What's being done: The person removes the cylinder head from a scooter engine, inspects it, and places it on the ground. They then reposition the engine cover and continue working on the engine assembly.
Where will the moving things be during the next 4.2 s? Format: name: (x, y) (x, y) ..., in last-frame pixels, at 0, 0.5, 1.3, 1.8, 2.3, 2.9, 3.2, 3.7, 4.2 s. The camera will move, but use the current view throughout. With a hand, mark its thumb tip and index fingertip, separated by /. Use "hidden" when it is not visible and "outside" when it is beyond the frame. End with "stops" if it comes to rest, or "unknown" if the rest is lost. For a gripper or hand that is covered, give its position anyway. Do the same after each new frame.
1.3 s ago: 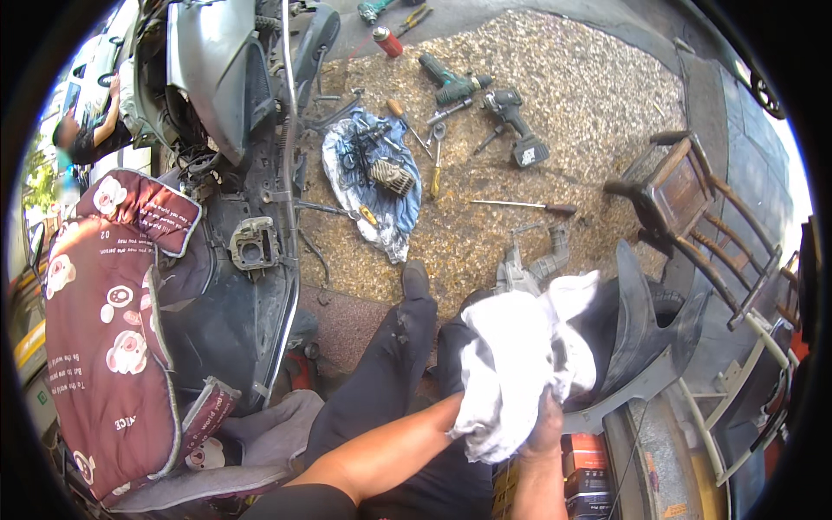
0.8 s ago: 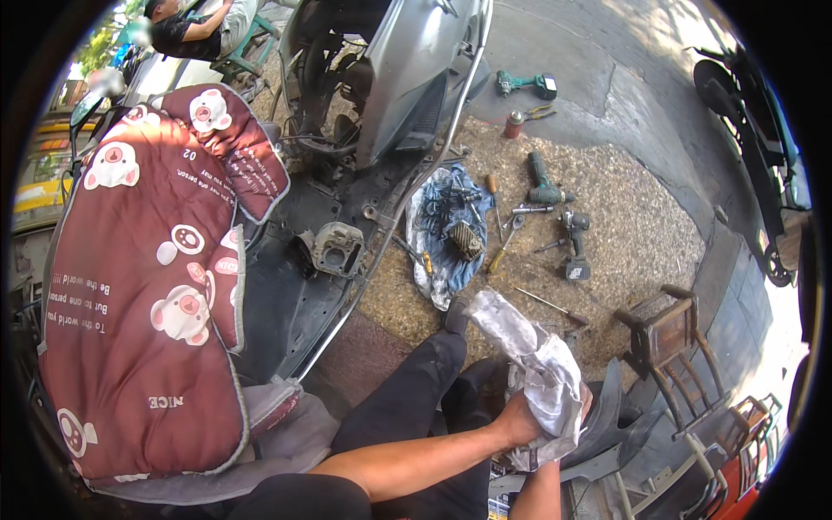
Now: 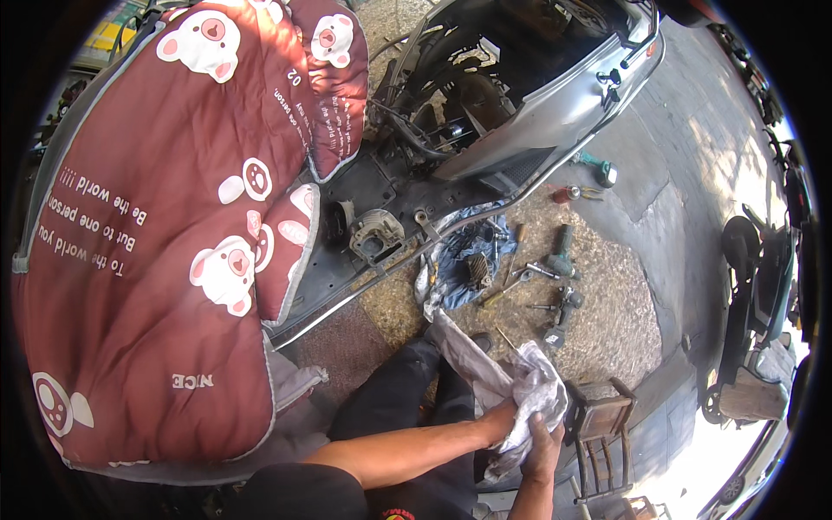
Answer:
white cloth rag: (526, 393) (539, 416) (564, 413) (544, 448) (514, 444) (516, 430) (499, 431) (513, 440) (524, 436)
left hand: (536, 409)/(547, 397) (534, 446)/(527, 445) (568, 444)/(558, 405) (556, 417)/(549, 418) (522, 414)/(530, 393) (520, 443)/(516, 410) (500, 415)/(510, 408) (509, 423)/(508, 407) (410, 299)/(404, 304)
right hand: (533, 417)/(542, 394) (545, 425)/(533, 412) (564, 429)/(560, 418) (569, 435)/(545, 423) (530, 443)/(538, 404) (535, 410)/(544, 399) (509, 430)/(521, 400) (533, 418)/(529, 405) (546, 422)/(537, 409)

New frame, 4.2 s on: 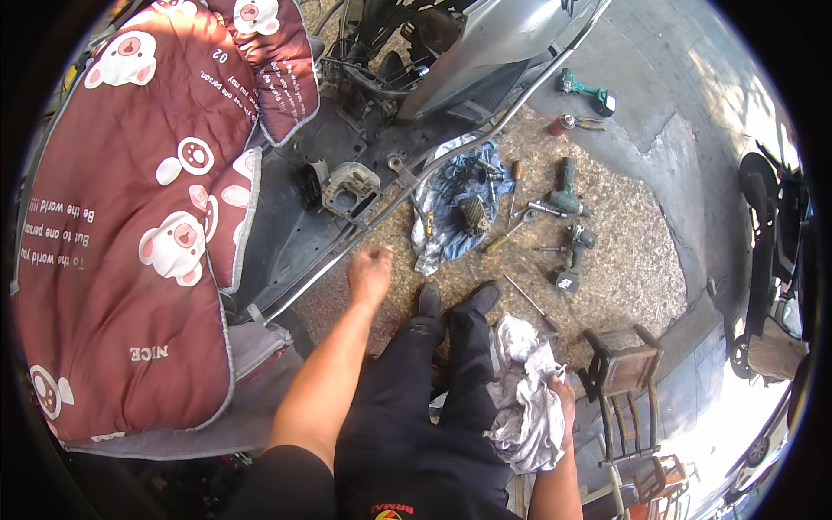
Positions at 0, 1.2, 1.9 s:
white cloth rag: (526, 396) (482, 383) (473, 387)
left hand: (389, 250)/(385, 257) (342, 186)/(335, 193) (335, 184)/(328, 193)
right hand: (551, 380)/(541, 364) (503, 374)/(496, 362) (491, 375)/(486, 369)

